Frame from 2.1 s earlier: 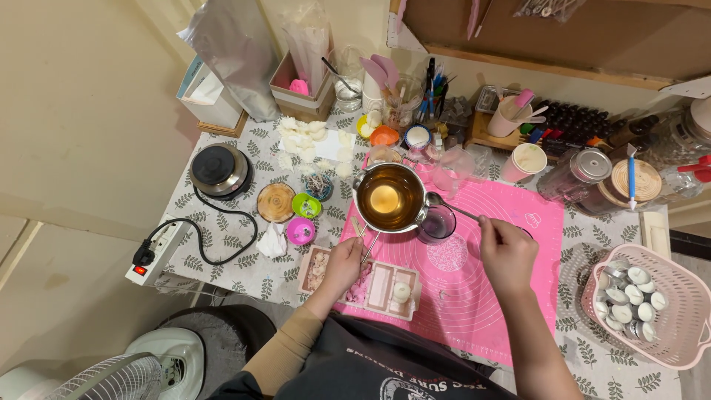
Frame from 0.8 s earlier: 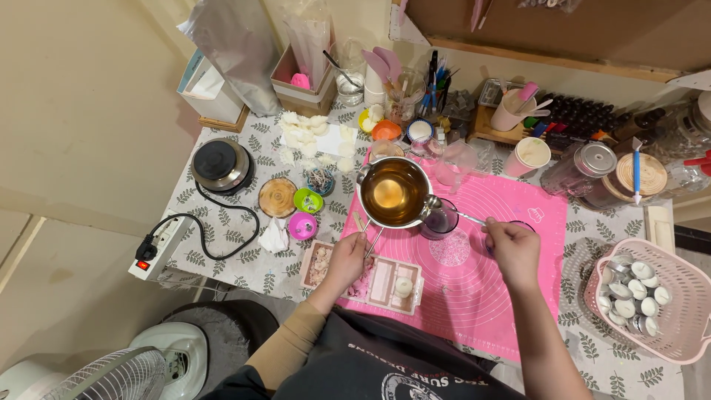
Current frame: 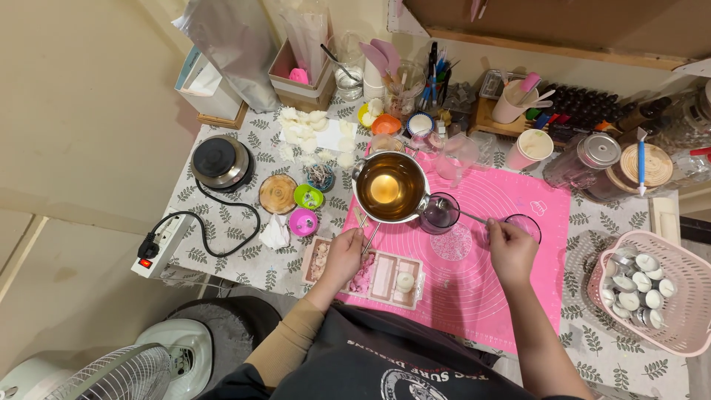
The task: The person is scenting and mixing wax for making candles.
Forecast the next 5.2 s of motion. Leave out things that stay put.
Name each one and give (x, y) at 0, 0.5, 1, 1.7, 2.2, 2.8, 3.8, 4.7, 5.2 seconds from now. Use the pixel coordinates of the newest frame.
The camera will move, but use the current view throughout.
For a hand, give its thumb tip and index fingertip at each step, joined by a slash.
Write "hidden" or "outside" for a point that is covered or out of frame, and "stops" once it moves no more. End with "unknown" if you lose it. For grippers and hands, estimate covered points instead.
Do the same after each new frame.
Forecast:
long metal spoon: (467, 216) (468, 209) (438, 199) (433, 207) (466, 209) (467, 216) (424, 213) (468, 220) (469, 210)
right hand: (492, 220)/(491, 227) (498, 221)/(501, 225) (461, 203)/(466, 209) (464, 209)/(459, 223) (499, 216)/(493, 229) (488, 225)/(493, 230) (456, 212)/(452, 228) (498, 227)/(497, 233) (495, 221)/(499, 225)

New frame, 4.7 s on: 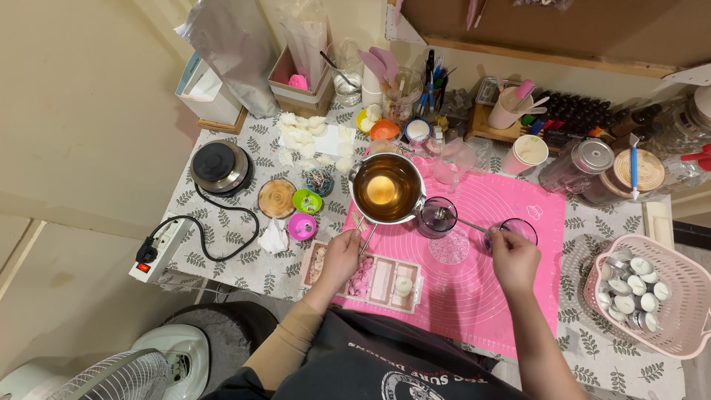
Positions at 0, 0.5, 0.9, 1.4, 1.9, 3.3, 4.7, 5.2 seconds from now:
long metal spoon: (465, 222) (467, 212) (437, 206) (422, 214) (448, 208) (427, 207) (461, 222) (463, 210)
right hand: (495, 229)/(494, 235) (492, 223)/(496, 227) (461, 213)/(464, 216) (452, 216)/(447, 227) (481, 214)/(473, 226) (453, 212)/(455, 221) (487, 229)/(486, 236) (491, 221)/(494, 225)

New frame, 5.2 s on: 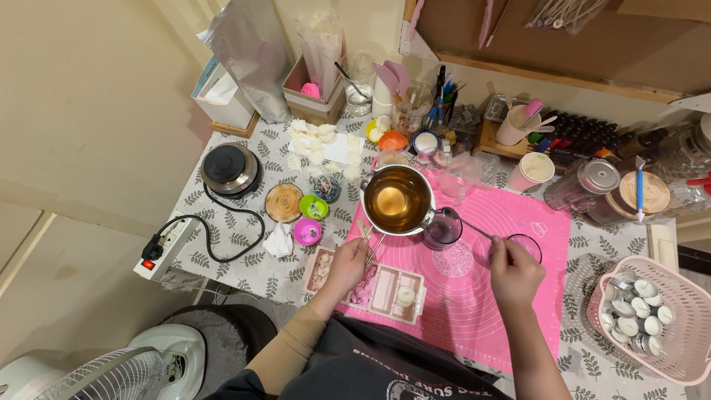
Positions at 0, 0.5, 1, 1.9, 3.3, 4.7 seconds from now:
long metal spoon: (470, 226) (435, 222) (436, 224) (474, 230) (428, 227) (470, 227)
right hand: (498, 238)/(501, 242) (459, 227)/(460, 236) (468, 228)/(460, 240) (502, 241)/(504, 245) (459, 228)/(453, 241) (490, 238)/(494, 242)

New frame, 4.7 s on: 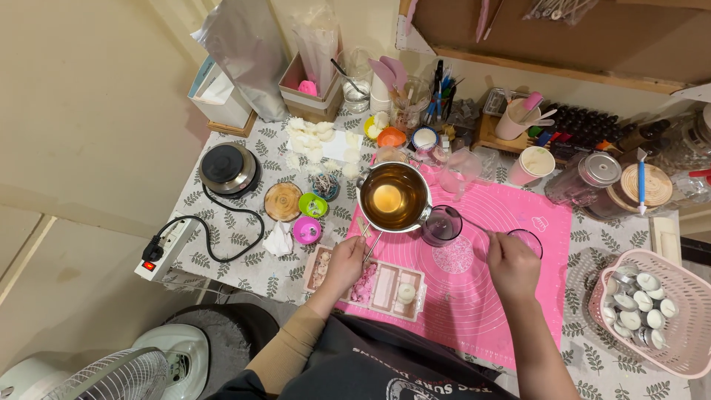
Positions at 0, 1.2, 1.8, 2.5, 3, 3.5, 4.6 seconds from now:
long metal spoon: (471, 222) (433, 213) (467, 222) (471, 224) (435, 213) (425, 221) (472, 228)
right hand: (491, 233)/(495, 238) (463, 216)/(456, 228) (499, 230)/(492, 244) (494, 236)/(498, 239) (462, 218)/(463, 225) (455, 221)/(451, 234) (502, 235)/(495, 245)

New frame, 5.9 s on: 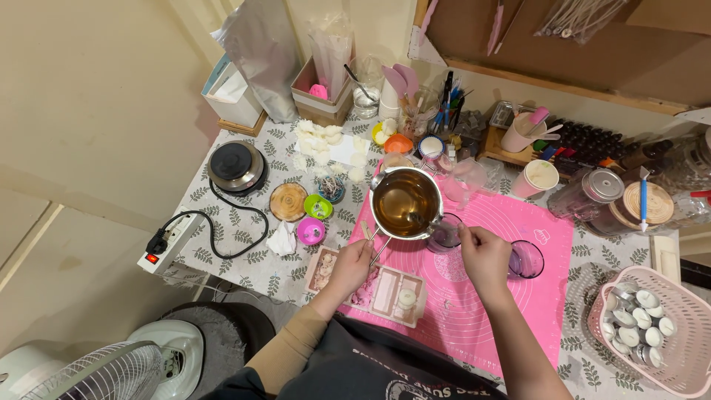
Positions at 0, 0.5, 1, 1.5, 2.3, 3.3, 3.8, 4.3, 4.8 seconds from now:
long metal spoon: (437, 224) (429, 227) (455, 226) (477, 238) (478, 230) (426, 227) (448, 223) (473, 236) (471, 235)
right hand: (461, 225)/(464, 234) (459, 230)/(453, 242) (485, 231)/(477, 243) (505, 246)/(497, 256) (501, 242)/(506, 246) (454, 226)/(450, 240) (478, 226)/(470, 238) (502, 243)/(494, 255) (491, 246)/(496, 249)

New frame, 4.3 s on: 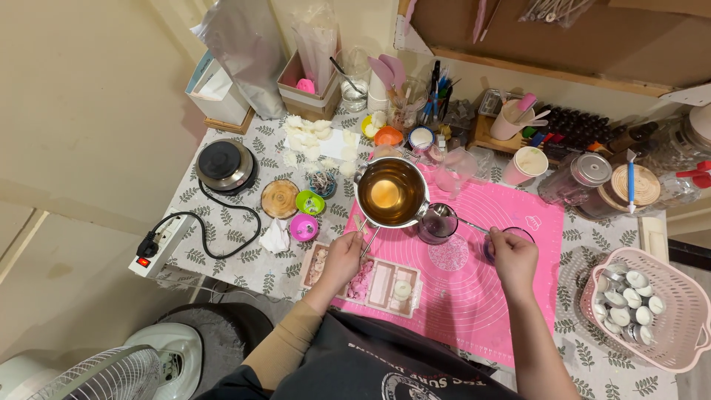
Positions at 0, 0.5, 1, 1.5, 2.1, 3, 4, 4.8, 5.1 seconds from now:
long metal spoon: (465, 222) (463, 221) (458, 205) (424, 219) (443, 213) (470, 229) (429, 212) (451, 213) (465, 219)
right hand: (494, 228)/(487, 240) (483, 231)/(489, 234) (488, 215)/(486, 217) (452, 219)/(450, 230) (472, 217)/(466, 229) (493, 239)/(496, 240) (455, 214)/(454, 224) (481, 216)/(473, 228) (497, 226)/(489, 236)

